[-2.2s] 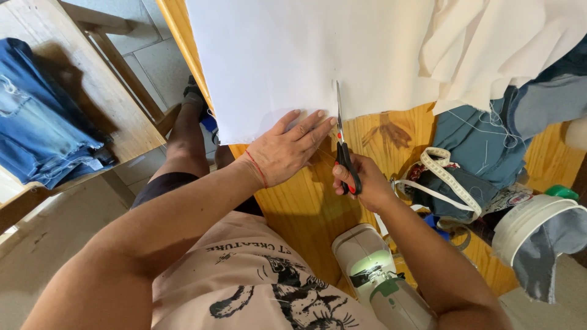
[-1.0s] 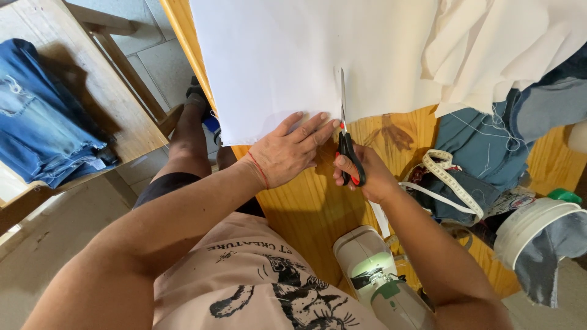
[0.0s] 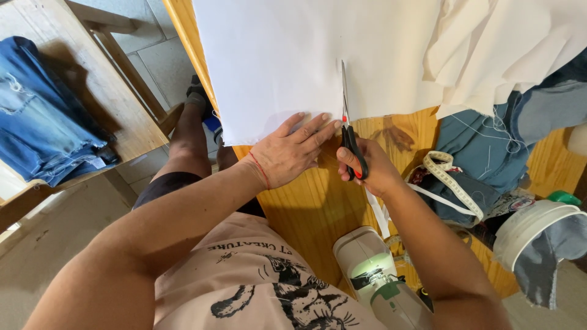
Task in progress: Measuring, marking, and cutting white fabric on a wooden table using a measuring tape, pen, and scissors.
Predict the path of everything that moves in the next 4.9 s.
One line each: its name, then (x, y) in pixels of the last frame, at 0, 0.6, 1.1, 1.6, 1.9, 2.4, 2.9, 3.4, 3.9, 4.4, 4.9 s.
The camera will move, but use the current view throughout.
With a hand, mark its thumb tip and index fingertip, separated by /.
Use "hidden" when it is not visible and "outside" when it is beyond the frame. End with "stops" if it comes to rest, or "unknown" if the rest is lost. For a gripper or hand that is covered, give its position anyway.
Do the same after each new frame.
scissors with black and red handles: (347, 126) (347, 118) (347, 113) (373, 174) (397, 174) (350, 177) (345, 177) stops
large sheet of white fabric: (316, 60) (316, 60) (316, 60) (316, 60) (316, 60) (318, 57) (322, 50) (318, 33) (315, 23) (317, 20) (321, 16)
left hand: (317, 160)/(322, 136) (317, 160)/(324, 137) (317, 161)/(325, 135) (317, 162)/(330, 133) (294, 144)/(302, 131) (281, 126)/(281, 126) (282, 116)/(281, 118) (266, 63)/(280, 37) (252, 61)/(233, 10) (217, 16)/(221, 12) (213, 16)/outside
right hand: (335, 146)/(342, 158) (336, 139)/(340, 150) (336, 133)/(339, 146) (364, 205)/(374, 198) (381, 202)/(397, 192) (366, 198)/(374, 168) (331, 142)/(341, 99) (332, 63)/(332, 61) (327, 44)/(331, 34) (327, 41)/(330, 32) (328, 41)/(338, 40)

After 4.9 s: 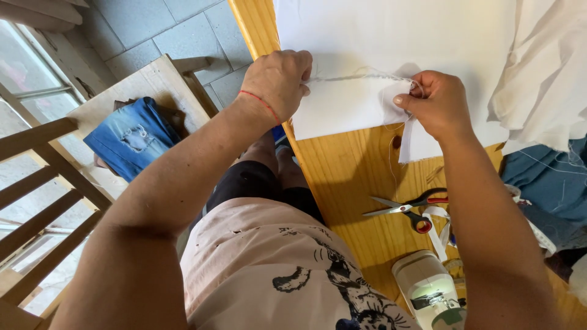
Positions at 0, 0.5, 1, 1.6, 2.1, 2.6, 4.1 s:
large sheet of white fabric: (390, 73) (391, 73) (393, 80) (385, 72) (383, 69) (395, 60) (387, 59)
left hand: (302, 89)/(300, 80) (303, 91)/(296, 78) (321, 100)/(322, 70) (343, 169)/(396, 129) (342, 165)/(393, 123) (344, 164)/(392, 118) (344, 164)/(388, 119)
right hand: (398, 100)/(408, 101) (399, 100)/(409, 97) (397, 100)/(411, 88) (398, 98)/(413, 86) (399, 96)/(412, 87) (403, 94)/(418, 83) (375, 168)/(402, 114)

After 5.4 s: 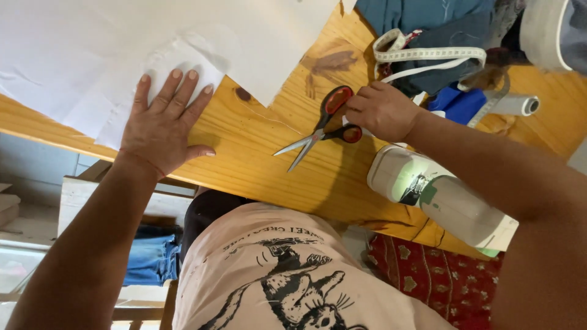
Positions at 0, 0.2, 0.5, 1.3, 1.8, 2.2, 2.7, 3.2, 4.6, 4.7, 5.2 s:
scissors with black and red handles: (323, 132) (323, 132) (321, 135) (329, 122) (290, 129) (276, 125) (260, 103) (253, 97) (261, 96) (260, 96) (249, 95)
right hand: (357, 115)/(354, 120) (413, 124)/(417, 121) (346, 130)/(339, 125) (353, 137)/(347, 120) (299, 156)/(305, 157) (286, 145)/(296, 155) (270, 132)/(277, 134) (260, 131)/(267, 130) (271, 128)/(280, 125) (267, 128)/(277, 126) (252, 126)/(267, 126)

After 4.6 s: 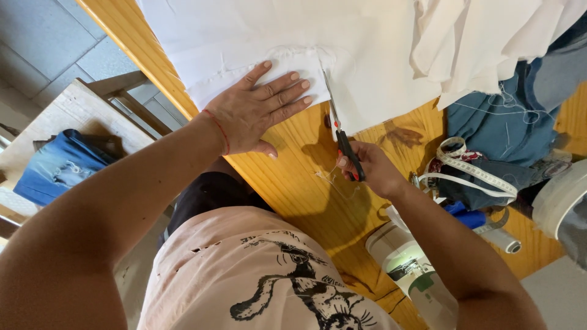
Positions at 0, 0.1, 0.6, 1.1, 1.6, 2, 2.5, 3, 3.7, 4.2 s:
scissors with black and red handles: (338, 129) (338, 129) (336, 125) (337, 123) (335, 118) (335, 117) (333, 113) (332, 108) (330, 102) (330, 99)
right hand: (335, 161)/(341, 162) (333, 160)/(339, 162) (328, 154)/(336, 159) (331, 153)/(340, 157) (326, 147)/(334, 151) (326, 147)/(335, 152) (326, 144)/(339, 149) (323, 137)/(337, 144) (321, 131)/(336, 140) (319, 127)/(333, 136)

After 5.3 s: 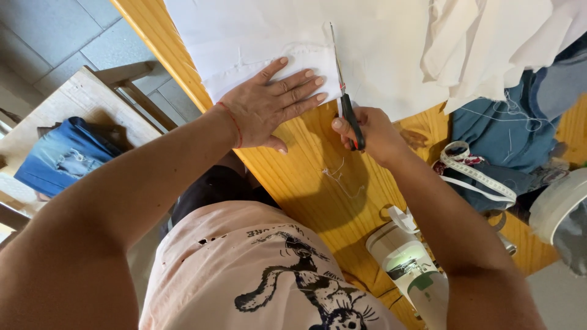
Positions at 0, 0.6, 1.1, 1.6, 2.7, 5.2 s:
scissors with black and red handles: (344, 93) (364, 187) stops
large sheet of white fabric: (313, 49) (313, 53) (311, 49) (307, 27) (317, 22) (311, 30)
left hand: (289, 152)/(324, 99) (291, 118)/(290, 78) (269, 78)/(262, 75) outside outside unknown
right hand: (331, 124)/(346, 137) (377, 214)/(388, 192) (380, 187)/(380, 173) (312, 108)/(314, 89) (246, 114)/(258, 45) (383, 207)/(390, 188)

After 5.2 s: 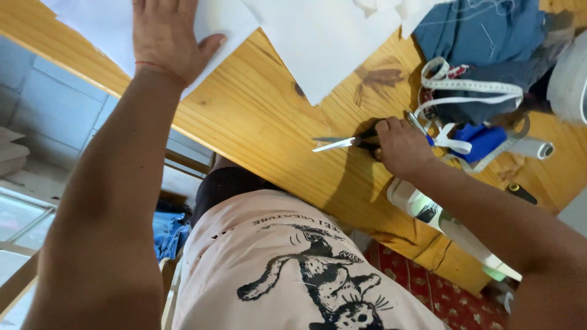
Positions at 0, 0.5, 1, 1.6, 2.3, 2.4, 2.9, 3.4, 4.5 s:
scissors with black and red handles: (360, 141) (357, 123) (274, 68) (261, 48) (260, 46) (260, 45) (260, 43) (251, 34) (238, 20)
right hand: (385, 152)/(384, 132) (371, 149)/(365, 140) (297, 98)/(298, 110) (280, 84)/(288, 87) (278, 82)/(290, 85) (277, 82)/(289, 85) (277, 80)/(290, 83) (269, 72)/(284, 77) (256, 59)/(276, 62)

